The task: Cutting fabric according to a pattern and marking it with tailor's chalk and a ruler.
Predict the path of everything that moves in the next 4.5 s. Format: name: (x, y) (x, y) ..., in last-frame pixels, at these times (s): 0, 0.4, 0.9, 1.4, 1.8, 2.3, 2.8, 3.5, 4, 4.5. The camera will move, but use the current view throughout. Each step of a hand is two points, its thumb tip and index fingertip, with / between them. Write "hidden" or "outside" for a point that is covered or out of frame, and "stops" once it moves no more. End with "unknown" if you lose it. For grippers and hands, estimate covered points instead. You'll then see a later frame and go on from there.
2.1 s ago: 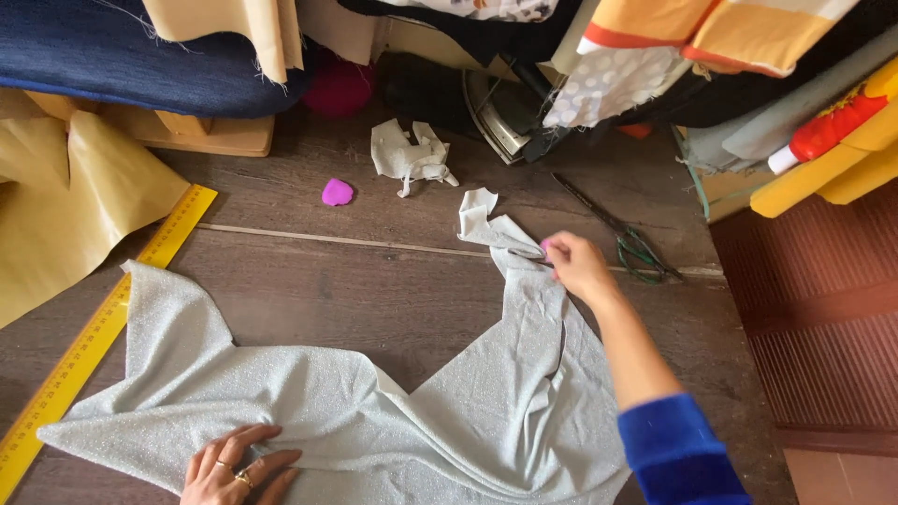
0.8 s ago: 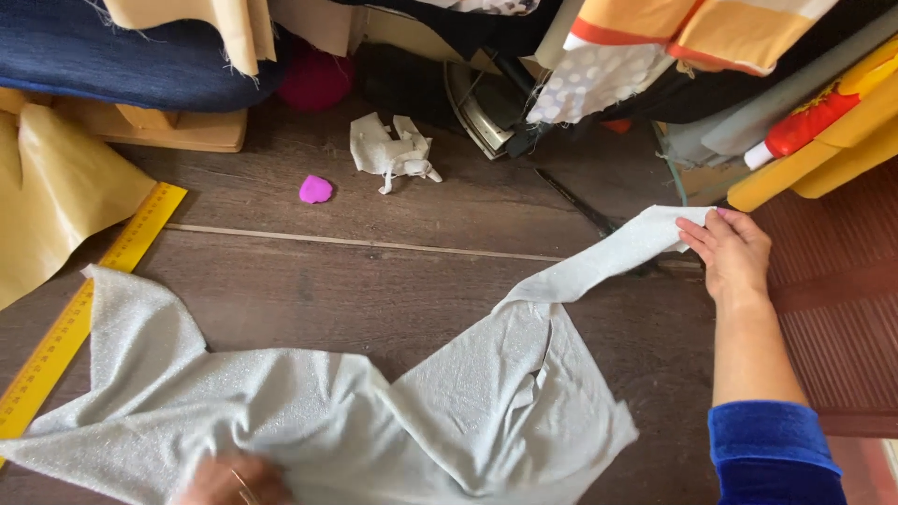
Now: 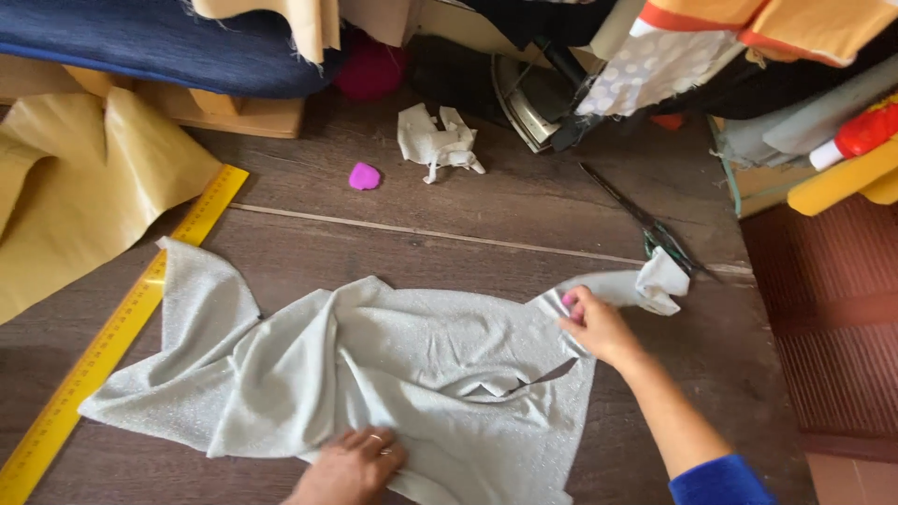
pale grey shimmery cut fabric: (372, 379) (397, 385) (396, 392) (392, 387) (401, 378) (400, 350) (418, 375) (428, 374) (411, 365) (413, 366)
pink tailor's chalk: (570, 302) (639, 218) (610, 337) (703, 274) (599, 218) (625, 172) (692, 406) (667, 305) (603, 263) (727, 419)
left hand: (391, 470)/(403, 451) (455, 465)/(466, 456) (223, 355)/(228, 320) (221, 353)/(225, 321) (208, 340)/(209, 308) (184, 285)/(167, 243) (177, 361)/(165, 317) (167, 275)/(176, 276) (167, 325)/(160, 277) (137, 354)/(111, 346)
right hand: (563, 316)/(566, 307) (625, 243)/(631, 222) (594, 351)/(602, 347) (687, 295)/(696, 279) (591, 230)/(594, 222) (615, 198)/(622, 176) (674, 400)/(687, 405) (668, 319)/(659, 308) (604, 273)/(599, 267) (711, 412)/(718, 415)

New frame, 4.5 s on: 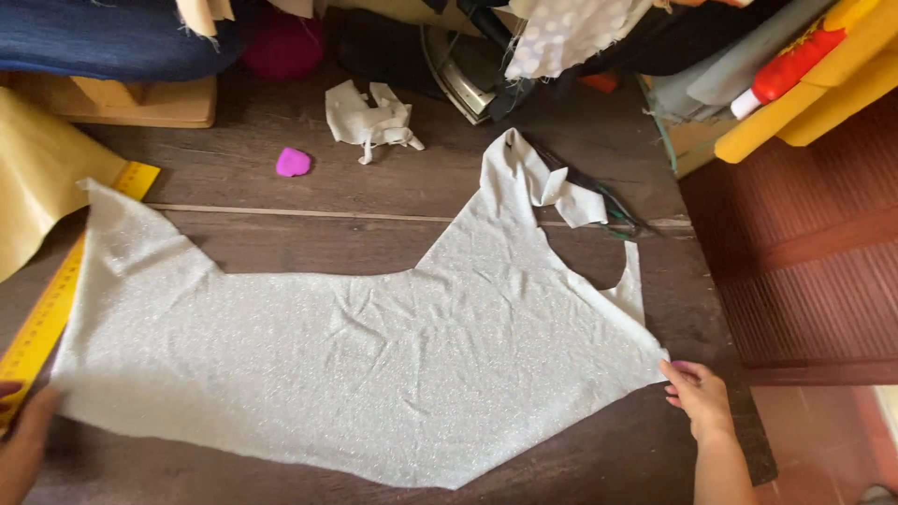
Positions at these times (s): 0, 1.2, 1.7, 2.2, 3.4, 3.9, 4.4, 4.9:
pale grey shimmery cut fabric: (372, 358) (388, 357) (367, 369) (361, 372) (358, 378) (368, 381) (368, 381) (360, 375)
pink tailor's chalk: (679, 368) hidden (681, 338) (669, 350) (669, 309) (652, 264) (673, 348) (557, 400)
left hand: (58, 385)/(24, 380) (69, 434)/(47, 429) (50, 429)/(30, 416) (25, 422)/(18, 419) unknown
right hand: (664, 363)/(672, 365) (670, 337)/(676, 341) (667, 343)/(670, 337) (667, 348)/(668, 349) (654, 310)/(664, 308) (644, 275)/(647, 267) (655, 350)/(661, 351) (557, 410)/(551, 403)

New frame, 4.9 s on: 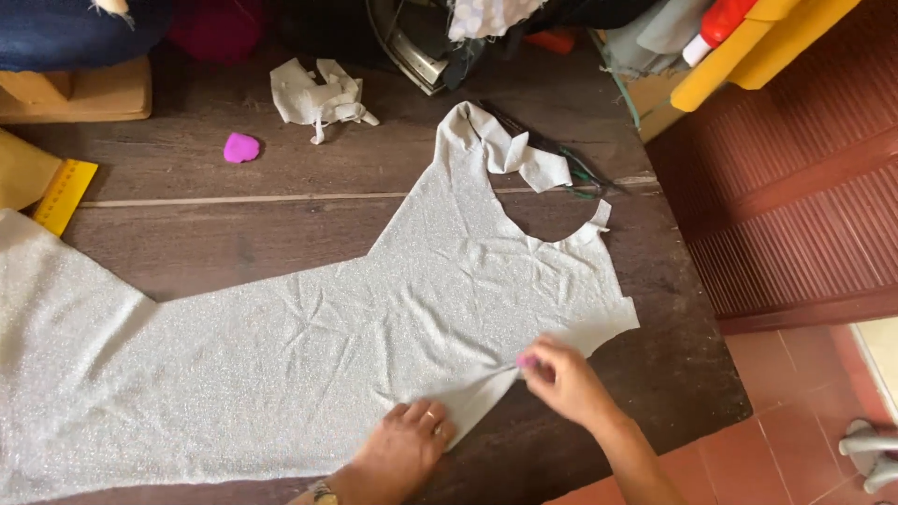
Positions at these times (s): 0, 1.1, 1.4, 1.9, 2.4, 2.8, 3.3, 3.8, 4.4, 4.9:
pale grey shimmery cut fabric: (330, 358) (447, 313) (448, 298) (432, 196) (167, 5) (358, 297) (379, 388) (373, 382) (340, 348) (346, 319)
pink tailor's chalk: (526, 362) (324, 223) (207, 142) (552, 27) outside (674, 261) (664, 327) (481, 249) outside outside
left hand: (431, 469)/(445, 427) (189, 377)/(186, 363) (313, 366)/(255, 314) (390, 348)/(390, 351) unknown
right hand: (527, 371)/(521, 366) (208, 407)/(171, 332) (232, 204)/(196, 157) unknown

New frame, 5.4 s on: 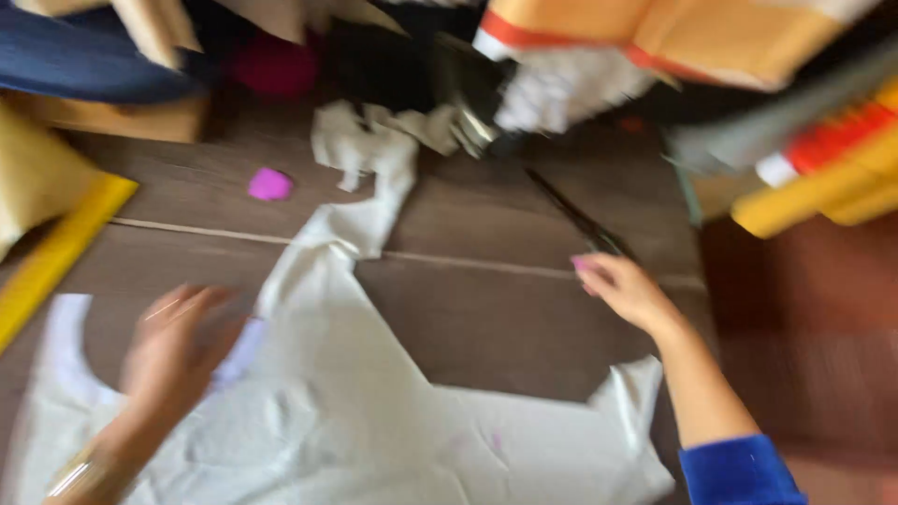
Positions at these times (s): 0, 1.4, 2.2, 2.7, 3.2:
long yellow ruler: (31, 288) outside hidden hidden hidden
pink tailor's chalk: (581, 262) (539, 330) hidden hidden hidden
left hand: (236, 322)/(233, 295) outside outside outside outside
right hand: (583, 273)/(573, 264) (536, 331)/(531, 327) unknown

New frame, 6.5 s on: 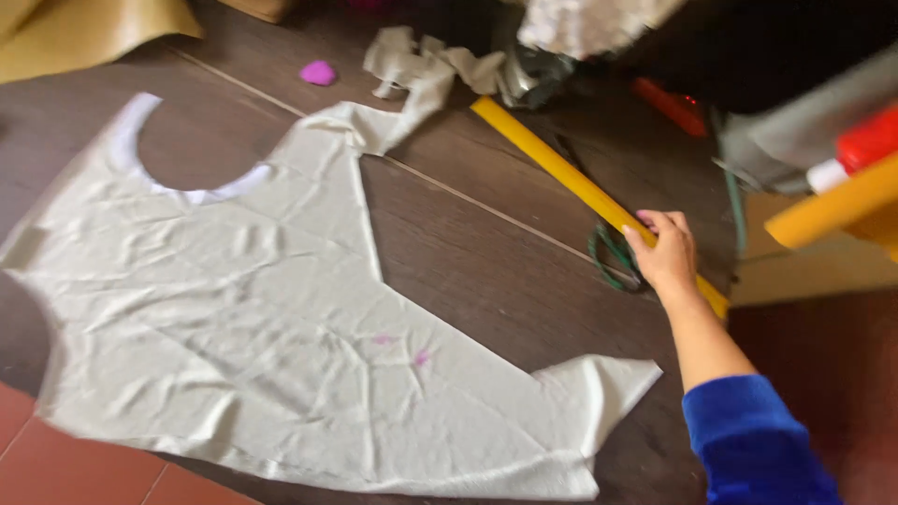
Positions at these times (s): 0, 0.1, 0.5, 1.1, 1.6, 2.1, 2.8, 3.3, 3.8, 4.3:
pale grey shimmery cut fabric: (281, 330) (281, 330) (298, 323) (303, 331) (324, 353) (398, 362) (395, 336) (390, 342) (380, 352) (380, 350)
pink tailor's chalk: hidden (645, 257) (656, 360) (668, 345) (686, 346) (710, 394) (660, 502) (659, 489) outside outside
right hand: (624, 235)/(638, 219) (640, 260)/(647, 261) (640, 366)/(649, 365) (657, 361)/(659, 350) (677, 358)/(676, 347) (702, 408)/(702, 395) outside/(652, 497) outside/(654, 485) outside/(640, 504) outside/(648, 504)

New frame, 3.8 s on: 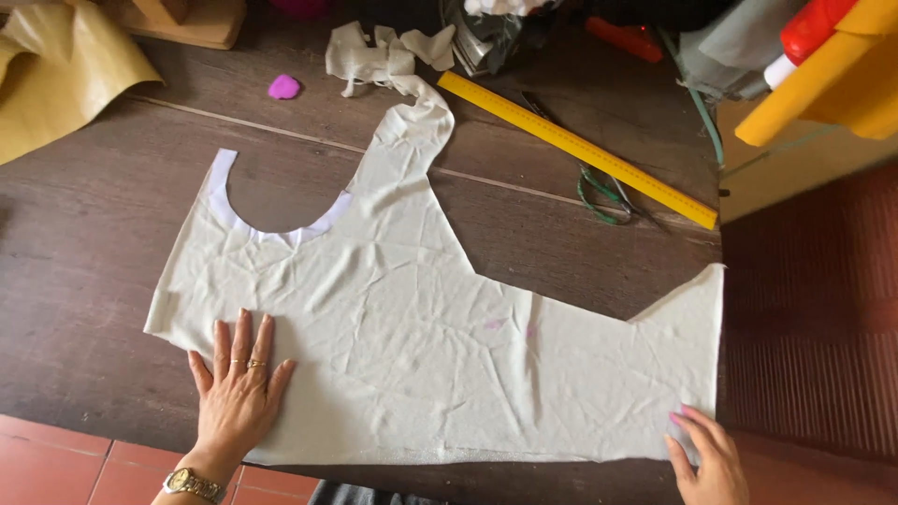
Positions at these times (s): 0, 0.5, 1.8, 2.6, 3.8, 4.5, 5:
pale grey shimmery cut fabric: (407, 337) (407, 335) (409, 318) (401, 326) (414, 321) (417, 315) (417, 326)
pink tailor's chalk: (678, 417) (683, 416) (689, 329) (679, 375) (707, 302) (768, 318) (709, 412)
left hand: (291, 366)/(268, 316) (224, 281)/(197, 248) (401, 192)/(397, 166) (312, 390)/(296, 332) (390, 191)/(382, 160) (384, 200)/(368, 160) (327, 386)/(308, 331)
right hand: (671, 441)/(671, 416) (679, 436)/(678, 414) (688, 347)/(685, 330) (644, 412)/(672, 371) (689, 322)/(700, 301) (768, 337)/(761, 317) (696, 439)/(704, 408)

